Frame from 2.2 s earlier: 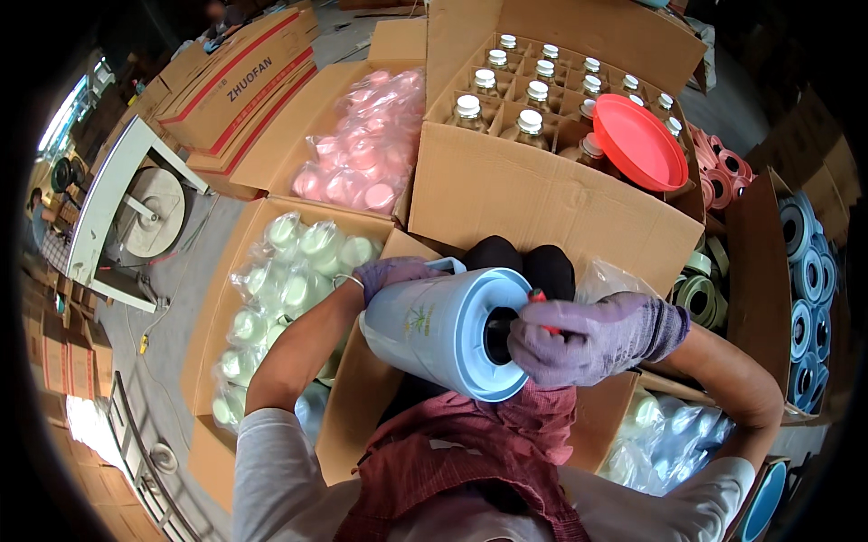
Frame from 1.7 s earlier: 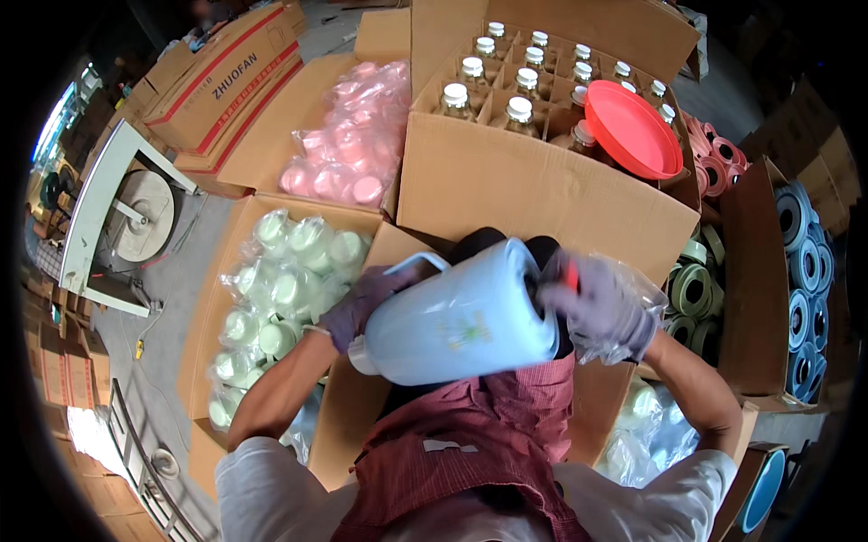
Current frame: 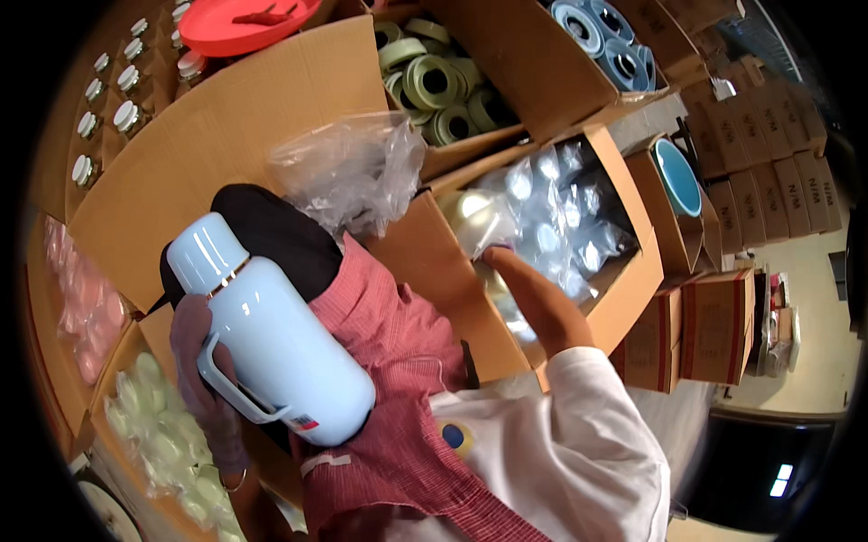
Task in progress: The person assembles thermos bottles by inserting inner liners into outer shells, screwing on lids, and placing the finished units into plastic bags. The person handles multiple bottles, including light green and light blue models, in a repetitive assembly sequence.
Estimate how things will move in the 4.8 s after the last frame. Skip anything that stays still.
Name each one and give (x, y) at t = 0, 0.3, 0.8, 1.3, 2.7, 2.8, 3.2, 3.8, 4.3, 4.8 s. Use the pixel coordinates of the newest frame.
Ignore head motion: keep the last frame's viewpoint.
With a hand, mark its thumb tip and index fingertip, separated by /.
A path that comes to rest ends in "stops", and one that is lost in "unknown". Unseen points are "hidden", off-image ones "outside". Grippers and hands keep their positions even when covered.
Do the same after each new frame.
light blue thermos: (275, 341) (272, 344) (274, 338) (273, 343) (283, 326) (283, 326) (281, 323) (244, 484) outside outside
clear plastic bag: hidden hidden hidden hidden (163, 125) (169, 148) (234, 326) (240, 513) outside outside
left hand: (220, 348)/(204, 315) (215, 358)/(198, 320) (217, 352)/(196, 316) (211, 355)/(189, 314) (126, 206)/(136, 197) (137, 256)/(152, 253) (303, 444)/(299, 434) (291, 506)/(282, 495) outside (271, 537)/(273, 535)
right hand: (470, 250)/(482, 232) (522, 278)/(530, 258) (461, 313)/(460, 305) (524, 339)/(529, 309) (248, 142)/(242, 121) (275, 143)/(269, 121) (363, 326)/(353, 312) (302, 389)/(282, 390) (298, 466)/(286, 477) (276, 427)/(255, 437)

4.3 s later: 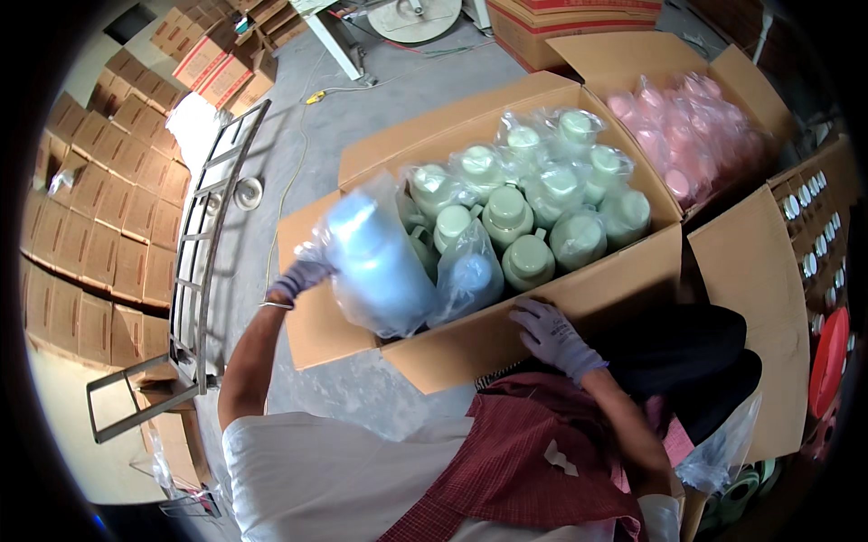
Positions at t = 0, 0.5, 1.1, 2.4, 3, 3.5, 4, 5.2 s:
light blue thermos: (377, 268) (408, 301) (408, 301) (408, 301) (408, 301) (408, 301) hidden hidden
clear plastic bag: (373, 257) (403, 294) (403, 294) (403, 294) (403, 294) (403, 294) hidden hidden
light green thermos shell: (378, 219) (375, 213) (384, 219) (688, 433) (706, 399) (708, 409) (709, 405) (759, 381)
clear plastic bag: (374, 211) (373, 206) hidden (667, 307) (601, 231) (554, 258) (767, 259) (767, 259)
light green cup cap: (369, 210) (370, 204) (353, 230) (841, 359) stops
left hand: (331, 276)/(330, 272) (406, 228)/(403, 228) (368, 176)/(372, 168) (709, 369)/(727, 335) (636, 287)/(645, 262) (590, 267)/(589, 247) (737, 353)/(740, 360) (800, 208)/(809, 245)
right hand: (519, 335)/(510, 316) (594, 355)/(592, 328) (566, 349)/(566, 323) unknown

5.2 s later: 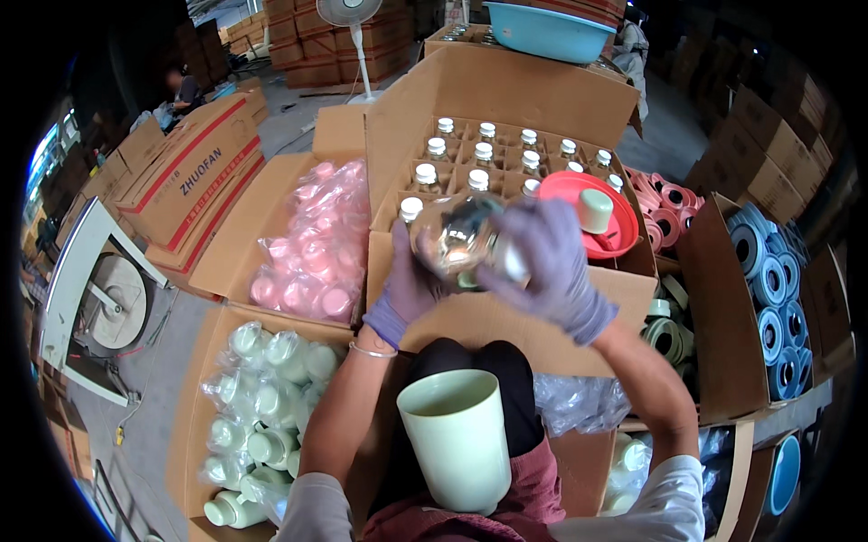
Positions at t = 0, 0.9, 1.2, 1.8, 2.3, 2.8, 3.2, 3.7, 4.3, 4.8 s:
light green thermos shell: (456, 440) (433, 446) (458, 428) (461, 333) (486, 369) (501, 366) (477, 364) (477, 365) (487, 443) (478, 448)
silver glass liner: (461, 237) (485, 452) (467, 395) (510, 315) (517, 375) (562, 366) (535, 378) hidden hidden (487, 412)
light green base ring: hidden hidden hidden hidden hidden hidden hidden hidden (660, 347) (586, 305)
left hand: (399, 223)/(449, 221) (378, 439)/(374, 419) (426, 400)/(426, 374) (450, 358)/(450, 339) (460, 373)/(460, 355) (454, 375)/(452, 356) (457, 386)/(454, 368) (449, 347)/(454, 319) (509, 405)/(500, 396) (588, 350)/(573, 297)
right hand: (488, 267)/(497, 217) (486, 487)/(481, 432) (482, 452)/(488, 364) (490, 343)/(511, 269) (506, 406)/(516, 314) (552, 401)/(586, 313) (525, 374)/(539, 315) (508, 460)/(545, 407) (650, 353)/(664, 332) (583, 342)/(603, 310)

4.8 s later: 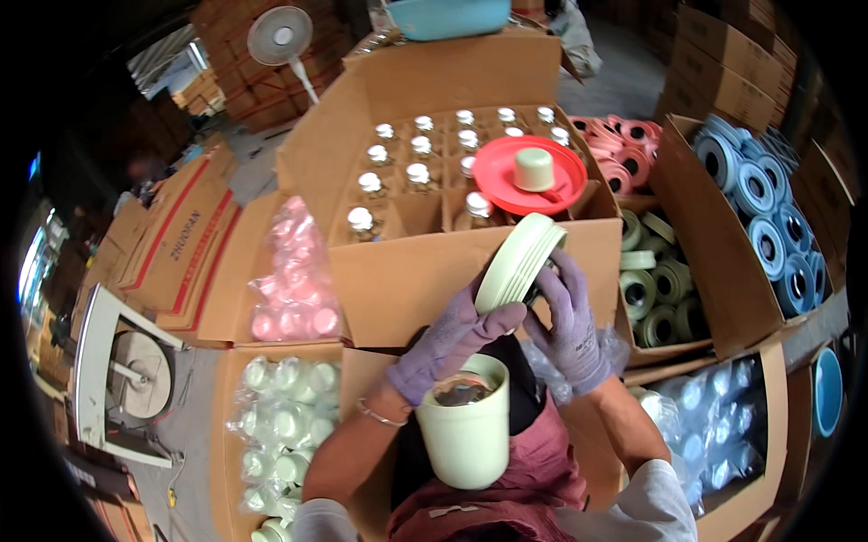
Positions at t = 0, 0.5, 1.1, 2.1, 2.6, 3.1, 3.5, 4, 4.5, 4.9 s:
light green thermos shell: (465, 427) (465, 427) (465, 427) (462, 432) (496, 477) (505, 416) (492, 399) (484, 399) (481, 420) (481, 425)
light green base ring: (521, 264) (445, 284) (430, 300) (454, 377) (570, 457) (578, 396) (567, 355) hidden hidden hidden
left hand: (520, 310)/(507, 260) (396, 276)/(436, 261) (387, 297)/(420, 279) (440, 428)/(450, 369) (457, 433)/(469, 433) (451, 395)/(455, 380) (453, 378)/(462, 374) (459, 371)/(469, 374) (489, 420)/(500, 423) (483, 420)/(494, 420)
right hand: (538, 303)/(542, 265) (459, 300)/(426, 277) (429, 325)/(425, 272) (470, 339)/(447, 355) (564, 430)/(564, 396) (601, 370)/(583, 357) (506, 369)/(484, 339) (459, 407)/(444, 355) (483, 419)/(467, 360) (507, 477)/(475, 410)

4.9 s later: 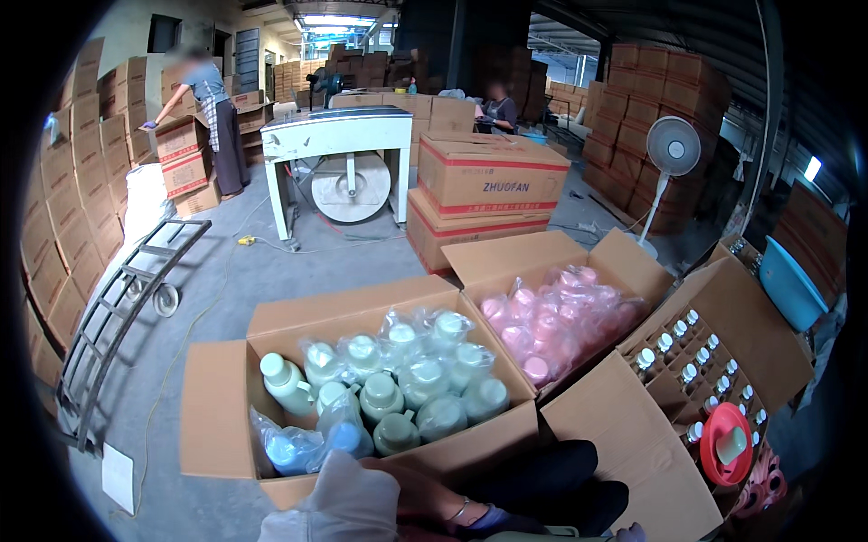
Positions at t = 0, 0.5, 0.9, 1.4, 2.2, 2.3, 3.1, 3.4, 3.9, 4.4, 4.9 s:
light green thermos shell: (556, 537) (591, 528) (577, 538) (608, 537) (626, 534) (624, 535) (655, 440) (689, 390) (684, 414) (688, 417) (673, 367)
light green cup cap: (731, 444) (731, 444) (731, 444) (731, 444) (731, 444) (731, 444) (731, 444) (732, 445) (663, 483) (649, 497) (637, 475)
light green base ring: hidden hidden outside outside outside outside (686, 424) (694, 330) (684, 353) (694, 352) (671, 274)
left hand: (545, 535)/(543, 541) (580, 507)/(602, 496) (561, 500)/(570, 502) (576, 490)/(572, 494) (592, 495)/(597, 489) (597, 493)/(601, 489) (615, 410)/(619, 407) (639, 401)/(659, 408) (637, 424)/(656, 432) (637, 430)/(654, 431) (633, 439)/(636, 410)
right hand: outside/(627, 528) outside/(655, 525) outside outside/(658, 531) outside/(667, 527) outside/(666, 528) (706, 449)/(729, 421) (724, 446)/(741, 422) (640, 509)/(689, 490) (650, 511)/(674, 503) (681, 472)/(663, 453)

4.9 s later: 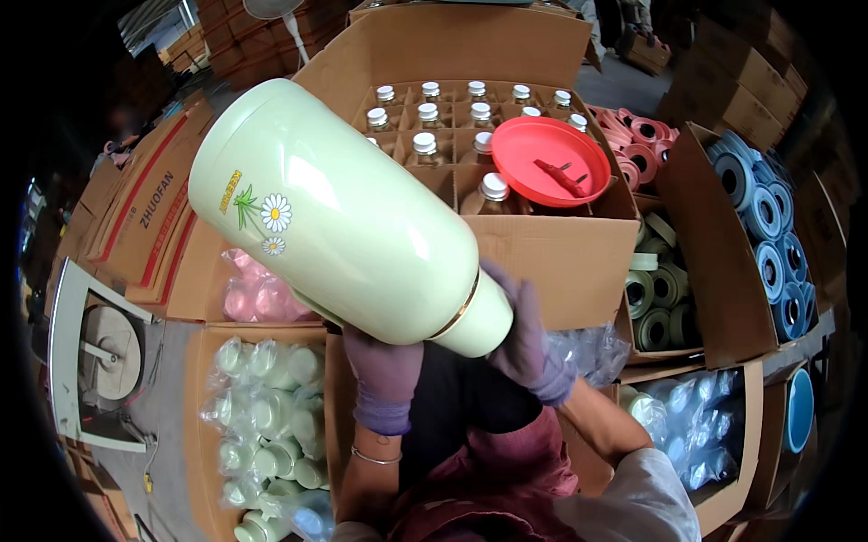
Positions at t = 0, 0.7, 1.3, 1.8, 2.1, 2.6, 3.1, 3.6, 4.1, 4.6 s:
red-handled tool: (562, 178) (554, 168) (499, 362) (485, 393) (497, 404) (527, 352) (570, 155) (545, 213) stops
light green thermos shell: (339, 217) (396, 373) (396, 375) (400, 392) (400, 400) (429, 402) (445, 397) (455, 461) (468, 441) (470, 428)
light green cup cap: (475, 318) hidden hidden hidden hidden hidden (403, 285) (476, 374) (488, 346) (484, 353)
light green base ring: (241, 129) (426, 322) (441, 353) (454, 379) (458, 387) (507, 378) hidden hidden hidden hidden
left hand: (415, 305)/(384, 275) (342, 376)/(345, 358) (367, 340)/(389, 340) (389, 362)/(395, 359) (390, 359)/(397, 356) (376, 364)/(382, 352) (475, 361)/(473, 338) (511, 461)/(514, 451) (456, 439)/(440, 403) (464, 444)/(435, 399)
right hand: (518, 277)/(479, 257) (549, 168)/(555, 162) (502, 370)/(467, 360) (520, 401)/(472, 404) (514, 398)/(482, 402) (515, 355)/(519, 371) (580, 162)/(583, 153) (500, 401)/(459, 354) (473, 330)/(464, 324) (485, 340)/(459, 328)

